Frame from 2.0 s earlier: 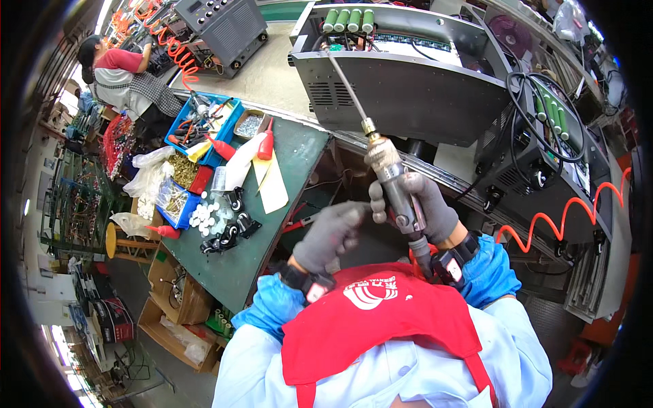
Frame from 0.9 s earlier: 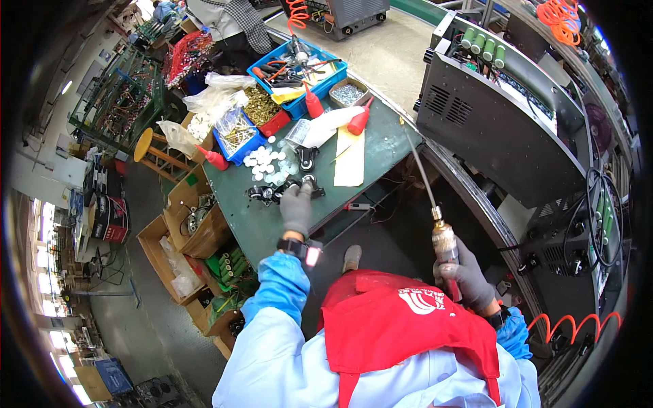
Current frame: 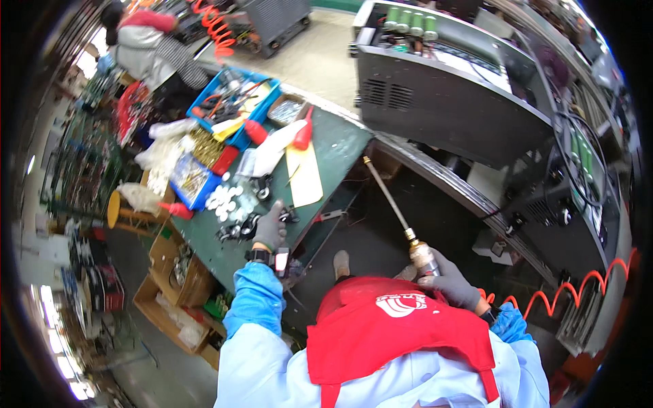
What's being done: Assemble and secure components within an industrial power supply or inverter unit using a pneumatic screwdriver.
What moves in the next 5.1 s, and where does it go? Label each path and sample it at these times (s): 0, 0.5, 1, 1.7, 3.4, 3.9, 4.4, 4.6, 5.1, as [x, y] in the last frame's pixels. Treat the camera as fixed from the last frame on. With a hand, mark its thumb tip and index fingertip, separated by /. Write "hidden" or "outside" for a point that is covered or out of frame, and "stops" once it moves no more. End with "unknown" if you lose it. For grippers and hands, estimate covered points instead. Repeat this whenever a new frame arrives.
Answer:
pneumatic screwdriver: [422, 259] [466, 269] [498, 270] [524, 228] [502, 281] [503, 287] [503, 283] [504, 284] [517, 240]
black swivel caster wheel: [286, 215] [429, 167] [522, 158] [547, 142] [550, 147] stops
left hand: [280, 199]/[276, 216] [409, 159]/[412, 167] [502, 163]/[498, 166] [533, 141]/[530, 142] [483, 163]/[485, 168] [492, 165]/[495, 176] [496, 170]/[492, 178] [492, 171]/[488, 178] [515, 189]/[509, 204]
right hand: [421, 282]/[418, 250] [456, 291]/[464, 258] [492, 288]/[496, 260] [521, 235]/[521, 218] [498, 299]/[497, 271] [497, 306]/[500, 275] [498, 304]/[504, 272] [505, 301]/[499, 274] [513, 250]/[513, 228]

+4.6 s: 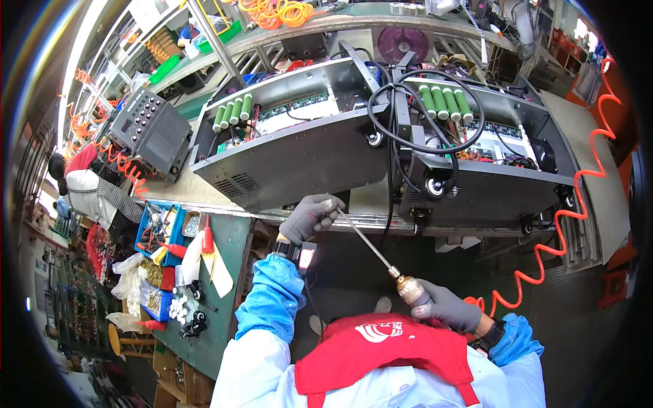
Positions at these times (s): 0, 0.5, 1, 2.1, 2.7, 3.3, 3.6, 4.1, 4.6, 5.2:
pneumatic screwdriver: [411, 292] [402, 242] [396, 237] [390, 233] [387, 228] [398, 287] [406, 296] [409, 296] [414, 292] [411, 257]
left hand: [333, 200]/[337, 206] [368, 199]/[380, 213] [389, 220]/[395, 231] [381, 213]/[388, 225] [379, 204]/[385, 220] [319, 207]/[328, 209] [317, 197]/[327, 202] [332, 199]/[337, 203] [341, 193]/[343, 197] [369, 192]/[374, 196]
right hand: [414, 310]/[407, 282] [393, 257]/[397, 232] [386, 244]/[389, 224] [378, 239]/[382, 215] [378, 229]/[376, 219] [393, 311]/[398, 271] [402, 322]/[406, 282] [406, 321]/[411, 281] [424, 306]/[404, 292] [402, 277]/[410, 247]

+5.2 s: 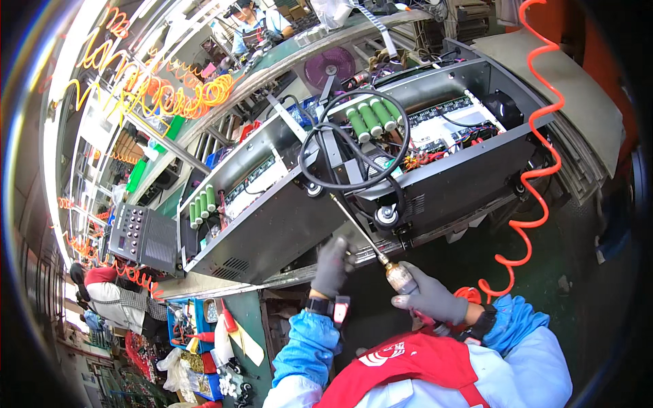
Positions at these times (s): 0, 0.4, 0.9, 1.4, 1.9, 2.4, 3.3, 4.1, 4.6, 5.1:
pneumatic screwdriver: [401, 279] [385, 262] [382, 254] [380, 255] [391, 264] [412, 310] [404, 309] [375, 265] [369, 263] [366, 265]
left hand: [341, 235]/[349, 234] [382, 254]/[390, 261] [376, 246]/[388, 259] [373, 246]/[385, 255] [363, 259]/[370, 257] [316, 249]/[322, 253] [309, 247]/[319, 250] [368, 254]/[380, 263] [361, 252]/[375, 263] [358, 252]/[373, 261]
right hand: [395, 303]/[399, 269] [378, 278]/[380, 254] [374, 269]/[375, 251] [372, 268]/[374, 258] [383, 279]/[385, 250] [410, 332]/[408, 295] [411, 322]/[399, 314] [364, 281]/[367, 255] [358, 278]/[361, 258] [355, 279]/[359, 258]

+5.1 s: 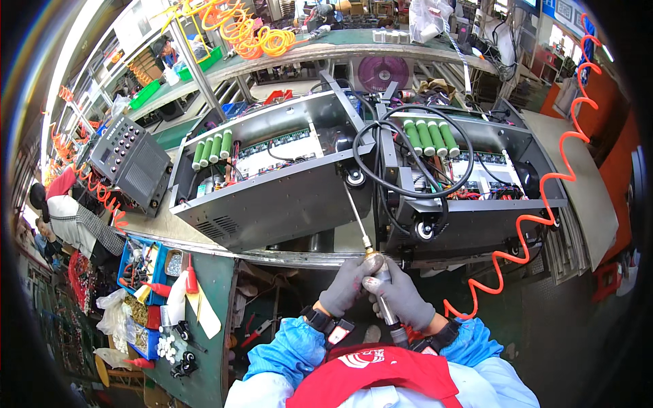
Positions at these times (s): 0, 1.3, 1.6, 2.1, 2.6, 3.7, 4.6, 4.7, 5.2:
pneumatic screwdriver: [379, 271] [377, 270] [382, 265] [381, 264] [380, 266] [399, 263] [402, 258] stops
left hand: [377, 255]/[384, 269] [372, 257]/[380, 268] [379, 254]/[385, 268] [378, 257]/[382, 269] [373, 255]/[378, 270] [395, 253]/[395, 269] [391, 258]/[392, 270] [390, 258]/[391, 270] [365, 258]/[374, 250]
right hand: [367, 281]/[371, 262] [364, 285]/[372, 259] [375, 278]/[373, 260] [378, 273]/[373, 268] [373, 274]/[369, 266] [396, 270]/[387, 266] [402, 267]/[392, 265] [402, 267]/[392, 265] [400, 274]/[398, 257]

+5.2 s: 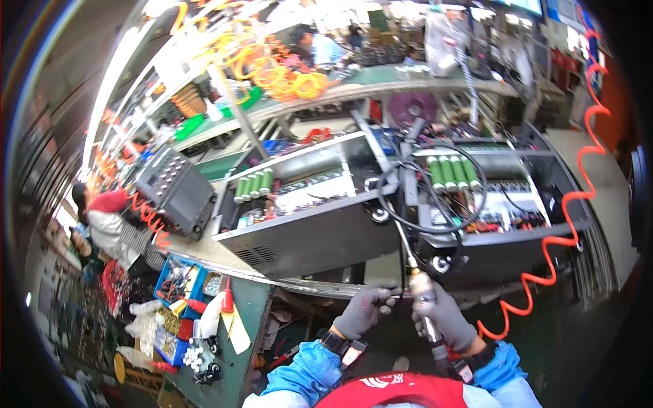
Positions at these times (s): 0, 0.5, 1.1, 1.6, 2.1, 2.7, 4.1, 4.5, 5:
pneumatic screwdriver: [422, 292] [411, 331] [389, 356] [391, 358] [361, 368] [323, 369] [306, 368] [340, 359] [374, 372]
black swivel caster wheel: [213, 345] [213, 345] [213, 345] [213, 345] [213, 345] [213, 345] [213, 344] [266, 327] [316, 322]
left hand: [387, 290]/[397, 283] [317, 303]/[324, 297] [292, 303]/[297, 299] [292, 304]/[298, 304] [274, 328]/[278, 326] [241, 340]/[246, 337] [215, 349]/[221, 345] [261, 324]/[272, 322] [325, 324]/[326, 323]
right hand: [416, 305]/[417, 290] [403, 358]/[410, 318] [391, 375]/[387, 342] [394, 379]/[390, 341] [371, 379]/[358, 368] [326, 384]/[322, 364] [301, 382]/[308, 363] [338, 374]/[340, 351] [371, 387]/[375, 362]

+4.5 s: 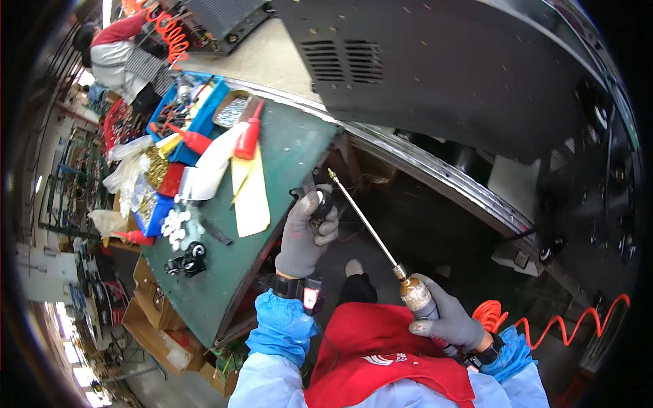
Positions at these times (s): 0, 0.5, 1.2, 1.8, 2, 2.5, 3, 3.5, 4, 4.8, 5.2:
pneumatic screwdriver: [416, 297] [445, 329] [514, 262] [527, 262] [529, 262] [515, 284] [481, 326] [476, 335] [474, 333] [495, 279] [499, 263]
black swivel caster wheel: [315, 202] [420, 228] [531, 156] [531, 156] [531, 157] [532, 162] stops
left hand: [306, 194]/[326, 193] [424, 231]/[421, 228] [523, 161]/[521, 164] [524, 162]/[523, 155] [525, 162]/[522, 159] [509, 178]/[507, 175] [476, 181]/[478, 191] [472, 194]/[476, 202] [477, 195]/[478, 205] [502, 232]/[493, 251] [504, 242]/[498, 252]
right hand: [411, 328]/[415, 279] [436, 353]/[447, 311] [507, 270]/[514, 247] [524, 271]/[519, 253] [526, 269]/[520, 255] [505, 297]/[513, 268] [469, 348]/[483, 312] [462, 358]/[479, 320] [460, 355]/[479, 319] [485, 292]/[495, 262] [495, 268]/[501, 243]

